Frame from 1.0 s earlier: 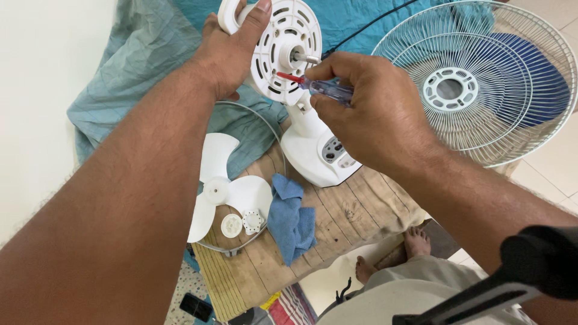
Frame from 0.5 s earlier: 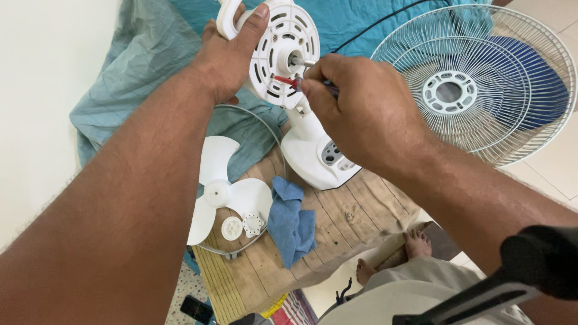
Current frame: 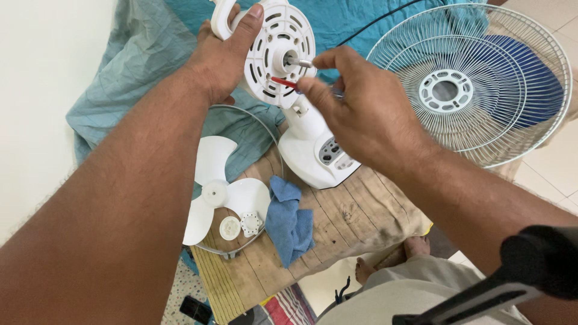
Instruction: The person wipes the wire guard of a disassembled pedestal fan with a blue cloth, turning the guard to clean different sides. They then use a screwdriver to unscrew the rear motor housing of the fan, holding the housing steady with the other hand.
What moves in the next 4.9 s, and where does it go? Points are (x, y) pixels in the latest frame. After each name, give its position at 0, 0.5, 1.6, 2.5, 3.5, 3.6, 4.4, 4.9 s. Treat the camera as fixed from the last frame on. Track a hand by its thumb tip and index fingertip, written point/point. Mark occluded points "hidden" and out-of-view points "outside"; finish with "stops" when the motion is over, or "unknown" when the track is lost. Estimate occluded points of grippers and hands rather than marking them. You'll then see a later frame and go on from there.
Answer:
screwdriver with red shaft and clear handle: (307, 88) (311, 81) (312, 80) (324, 90) (324, 83) (325, 81) (327, 78) (326, 83)
right hand: (304, 89)/(318, 81) (312, 92)/(316, 73) (319, 96)/(311, 69) (333, 102)/(326, 83) (332, 82)/(328, 84) (334, 77)/(326, 80) (336, 90)/(327, 73) (332, 99)/(324, 78)

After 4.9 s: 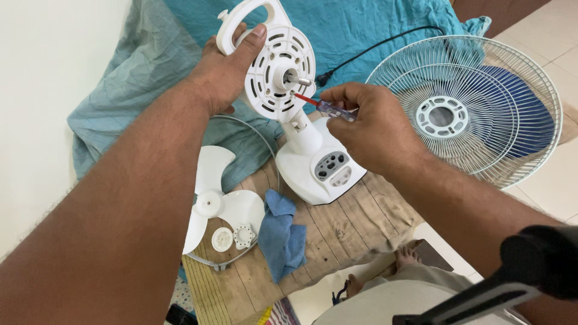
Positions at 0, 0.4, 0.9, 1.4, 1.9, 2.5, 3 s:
right hand: (328, 124)/(323, 102) (328, 121)/(325, 107) (332, 107)/(326, 118) (327, 112)/(333, 108) (335, 106)/(320, 101) (336, 106)/(326, 126) (325, 120)/(334, 105)

